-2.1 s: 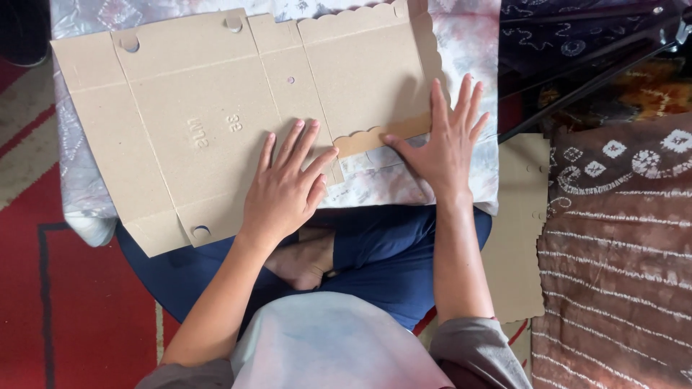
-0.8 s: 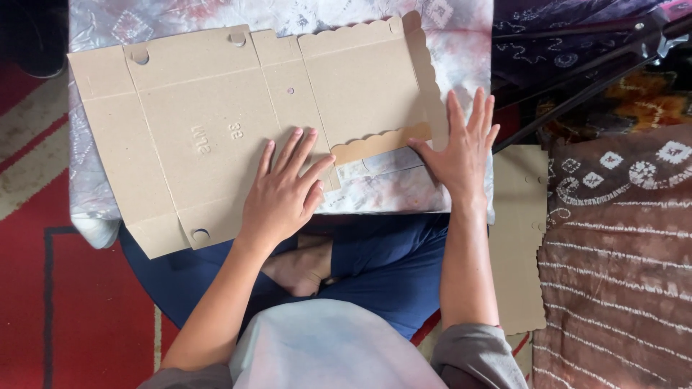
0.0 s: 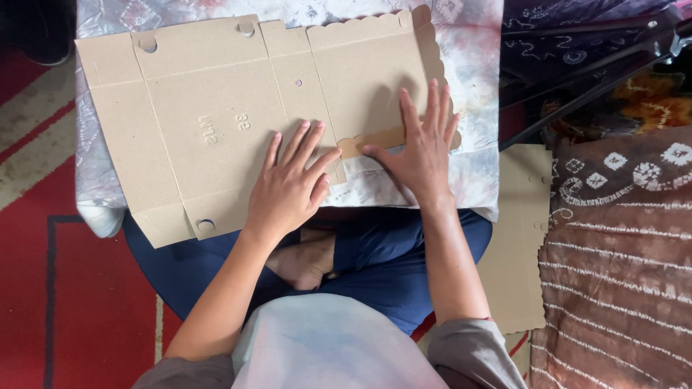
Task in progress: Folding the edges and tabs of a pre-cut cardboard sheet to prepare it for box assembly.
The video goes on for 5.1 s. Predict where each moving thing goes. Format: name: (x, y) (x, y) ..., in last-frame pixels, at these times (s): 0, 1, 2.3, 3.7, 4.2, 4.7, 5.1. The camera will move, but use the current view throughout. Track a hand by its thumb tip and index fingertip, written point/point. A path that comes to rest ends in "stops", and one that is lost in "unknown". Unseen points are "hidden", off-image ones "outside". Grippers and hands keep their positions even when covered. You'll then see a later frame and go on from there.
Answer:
pre-cut brown cardboard box sheet: (269, 115) (269, 114) (268, 114) (268, 114) (269, 114) (267, 113) (289, 107)
left hand: (326, 177)/(339, 153) (326, 176)/(339, 150) (326, 175)/(339, 149) (326, 178)/(339, 152) (325, 175)/(339, 151) (248, 159)/(233, 127) (273, 155)/(260, 118)
right hand: (355, 154)/(402, 92) (352, 151)/(392, 88) (367, 147)/(409, 85) (403, 142)/(449, 99) (369, 172)/(383, 140) (358, 180)/(371, 145) (376, 174)/(394, 139)

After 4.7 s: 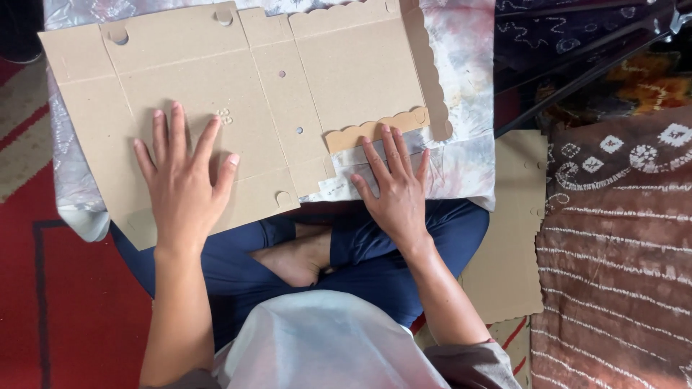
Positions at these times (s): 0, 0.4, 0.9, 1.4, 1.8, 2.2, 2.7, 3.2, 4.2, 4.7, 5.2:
pre-cut brown cardboard box sheet: (252, 108) (276, 101) stops
left hand: (235, 158)/(217, 124) (260, 152)/(246, 113) stops
right hand: (351, 174)/(362, 138) (369, 168)/(386, 131) (342, 183)/(353, 142) (402, 154)/(419, 120) (359, 169)/(377, 131) (328, 189)/(339, 146) (398, 160)/(416, 125) (374, 164)/(395, 129) (401, 153)/(424, 120) (332, 185)/(349, 143) (360, 175)/(380, 134)

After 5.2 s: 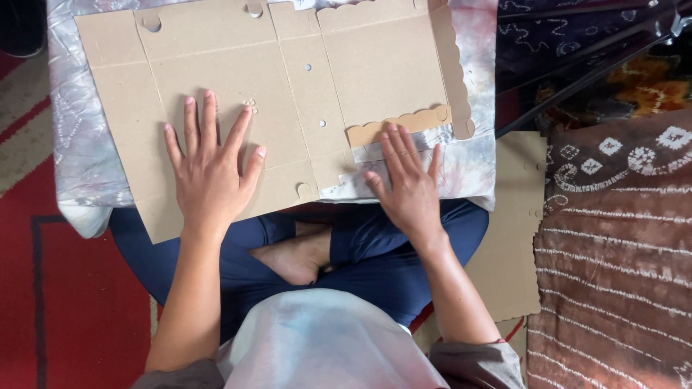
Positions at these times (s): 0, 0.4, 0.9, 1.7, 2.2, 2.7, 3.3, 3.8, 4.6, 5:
right hand: (361, 174)/(381, 133) (403, 152)/(429, 121) (342, 182)/(365, 140) (395, 155)/(420, 123) (357, 171)/(385, 132) (333, 186)/(352, 143) (407, 152)/(433, 122) (341, 175)/(366, 135) (399, 158)/(423, 126) (379, 165)/(398, 129)

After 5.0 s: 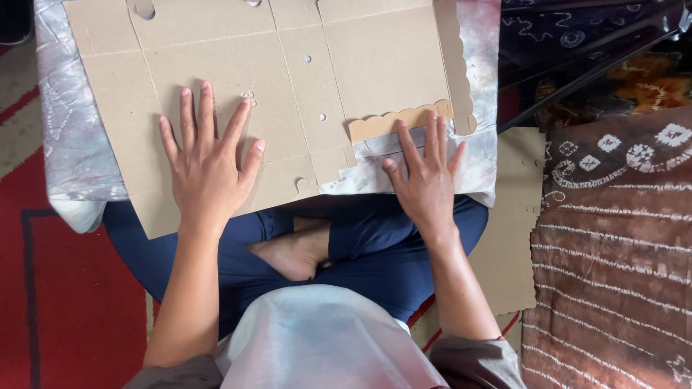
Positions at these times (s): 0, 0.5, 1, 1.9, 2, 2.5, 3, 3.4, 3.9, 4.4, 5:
right hand: (380, 160)/(400, 123) (334, 184)/(344, 140) (410, 148)/(429, 114) (338, 176)/(352, 132) (346, 174)/(358, 133) (409, 150)/(428, 120) (335, 180)/(351, 139) (348, 176)/(364, 134) (413, 149)/(436, 118) (328, 182)/(341, 139) (391, 154)/(412, 119)

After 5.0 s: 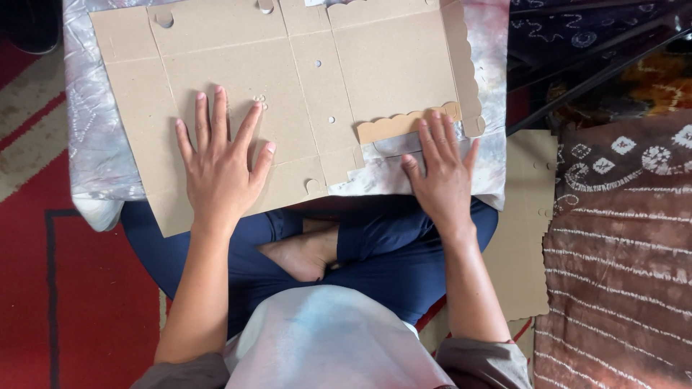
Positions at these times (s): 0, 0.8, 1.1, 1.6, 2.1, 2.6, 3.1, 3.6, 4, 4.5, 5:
left hand: (271, 145)/(259, 107) (270, 145)/(258, 108) (270, 145)/(258, 107) (271, 144)/(259, 106) (272, 145)/(260, 107) (270, 146)/(258, 109) (271, 159)/(272, 130) (295, 213)/(293, 172) (290, 211)/(292, 172) stops
right hand: (398, 155)/(419, 120) (324, 189)/(340, 143) (333, 188)/(349, 141) (414, 148)/(434, 116) (355, 177)/(375, 134) (330, 192)/(349, 142) (336, 197)/(343, 158) (331, 194)/(333, 168) (377, 155)/(382, 130) (395, 183)/(395, 176) (340, 181)/(343, 168)

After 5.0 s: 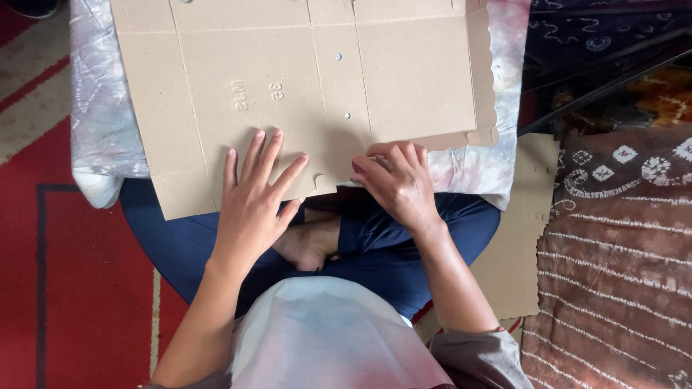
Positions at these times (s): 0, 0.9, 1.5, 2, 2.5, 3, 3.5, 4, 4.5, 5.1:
pre-cut brown cardboard box sheet: (304, 89) (302, 89) (302, 88) (303, 88) (320, 87) (320, 86) (338, 78) (357, 76) stops
left hand: (296, 200)/(305, 159) (295, 201)/(304, 160) (295, 199)/(303, 160) (304, 195)/(301, 157) (308, 196)/(311, 162) (287, 138)/(292, 98) (323, 137)/(303, 88) (330, 175)/(331, 136) (327, 173)/(324, 133) (326, 170)/(346, 145)
right hand: (353, 172)/(357, 160) (347, 130)/(353, 116) (356, 152)/(357, 140) (346, 176)/(348, 138) (379, 154)/(375, 131) (377, 147)/(375, 131) (388, 127)/(397, 108) (405, 115)/(421, 90) (408, 101)/(420, 71) (405, 116)/(412, 89)

